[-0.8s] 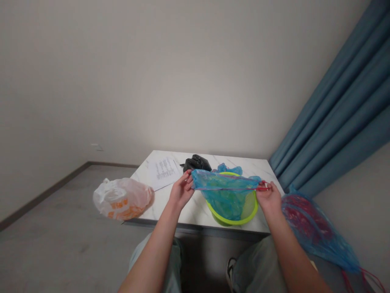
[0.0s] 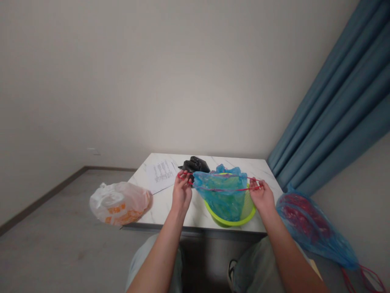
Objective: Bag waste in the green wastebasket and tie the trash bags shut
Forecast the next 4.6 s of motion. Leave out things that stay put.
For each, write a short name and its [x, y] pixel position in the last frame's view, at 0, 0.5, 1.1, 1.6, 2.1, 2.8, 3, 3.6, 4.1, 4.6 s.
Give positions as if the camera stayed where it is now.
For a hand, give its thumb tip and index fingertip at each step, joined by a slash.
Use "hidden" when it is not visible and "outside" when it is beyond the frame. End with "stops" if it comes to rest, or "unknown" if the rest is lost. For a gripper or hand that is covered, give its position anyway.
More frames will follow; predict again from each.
blue trash bag with red drawstring: [224, 194] [226, 199] [227, 205] [226, 204] [227, 205] [223, 206] [223, 206] [225, 200] [236, 210] [234, 191]
left hand: [189, 179]/[182, 173] [198, 175]/[192, 176] [226, 185]/[224, 182] [221, 185]/[221, 186] [223, 186]/[225, 182] [220, 188]/[221, 192] [220, 186]/[221, 190] [197, 173]/[195, 170] [235, 195]/[241, 176] [186, 224]/[185, 210]
right hand: [260, 181]/[261, 182] [253, 175]/[255, 180] [222, 180]/[222, 183] [221, 183]/[220, 184] [226, 178]/[224, 180] [223, 190]/[218, 190] [223, 186]/[222, 189] [251, 176]/[249, 180] [228, 181]/[223, 181] [267, 134]/[268, 136]

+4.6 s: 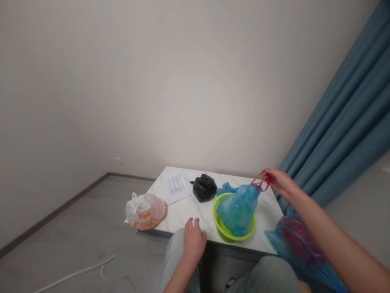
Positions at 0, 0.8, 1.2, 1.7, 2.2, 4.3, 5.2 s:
blue trash bag with red drawstring: [238, 210] [261, 209] [268, 209] [273, 209] stops
small crumpled blue cloth: [227, 189] [227, 189] [227, 189] [228, 189] [236, 189] [247, 274] [256, 235]
left hand: [200, 233]/[200, 222] [188, 231]/[179, 233] [187, 232]/[178, 234] [187, 231]/[176, 231] [191, 229]/[181, 227] [245, 269]/[251, 266] [217, 221]/[217, 217]

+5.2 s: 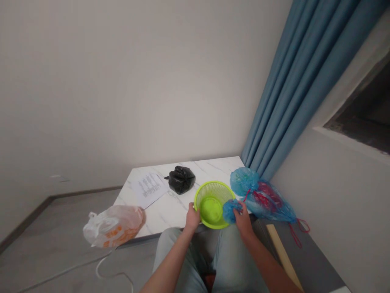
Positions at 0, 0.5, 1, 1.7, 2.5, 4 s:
green plastic wastebasket: [215, 204] [234, 229] [230, 227] [224, 223] [226, 240] [225, 253]
small crumpled blue cloth: [232, 210] [223, 222] [212, 235] [232, 207] hidden hidden
left hand: [197, 209]/[197, 205] [211, 237]/[210, 227] unknown

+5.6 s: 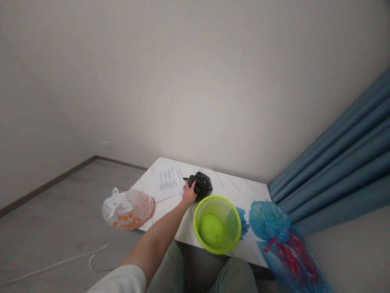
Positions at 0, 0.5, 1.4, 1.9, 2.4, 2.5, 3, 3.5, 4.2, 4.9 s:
black plastic trash bag: [200, 186] [200, 201] outside outside outside outside outside outside outside [211, 282]

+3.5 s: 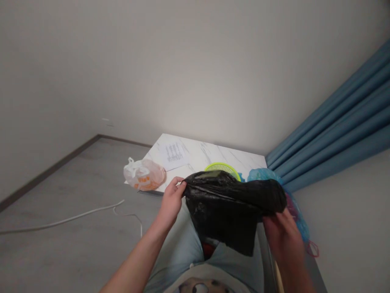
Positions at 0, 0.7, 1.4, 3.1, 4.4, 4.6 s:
black plastic trash bag: [229, 208] [229, 210] [221, 200] [213, 183] [220, 182] [220, 181]
left hand: [190, 184]/[188, 185] [181, 184]/[180, 184] [201, 167]/[193, 171] [200, 182]/[199, 177] [207, 170]/[205, 173] [201, 169]/[201, 169]
right hand: [272, 211]/[268, 198] [269, 227]/[267, 229] [251, 204]/[259, 191] [219, 177]/[217, 176] unknown

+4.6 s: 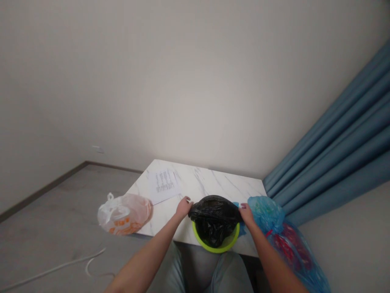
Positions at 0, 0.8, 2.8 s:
left hand: [193, 204]/[193, 204] [193, 234]/[194, 233] [204, 224]/[201, 222]
right hand: [239, 203]/[239, 201] [239, 251]/[237, 250] unknown

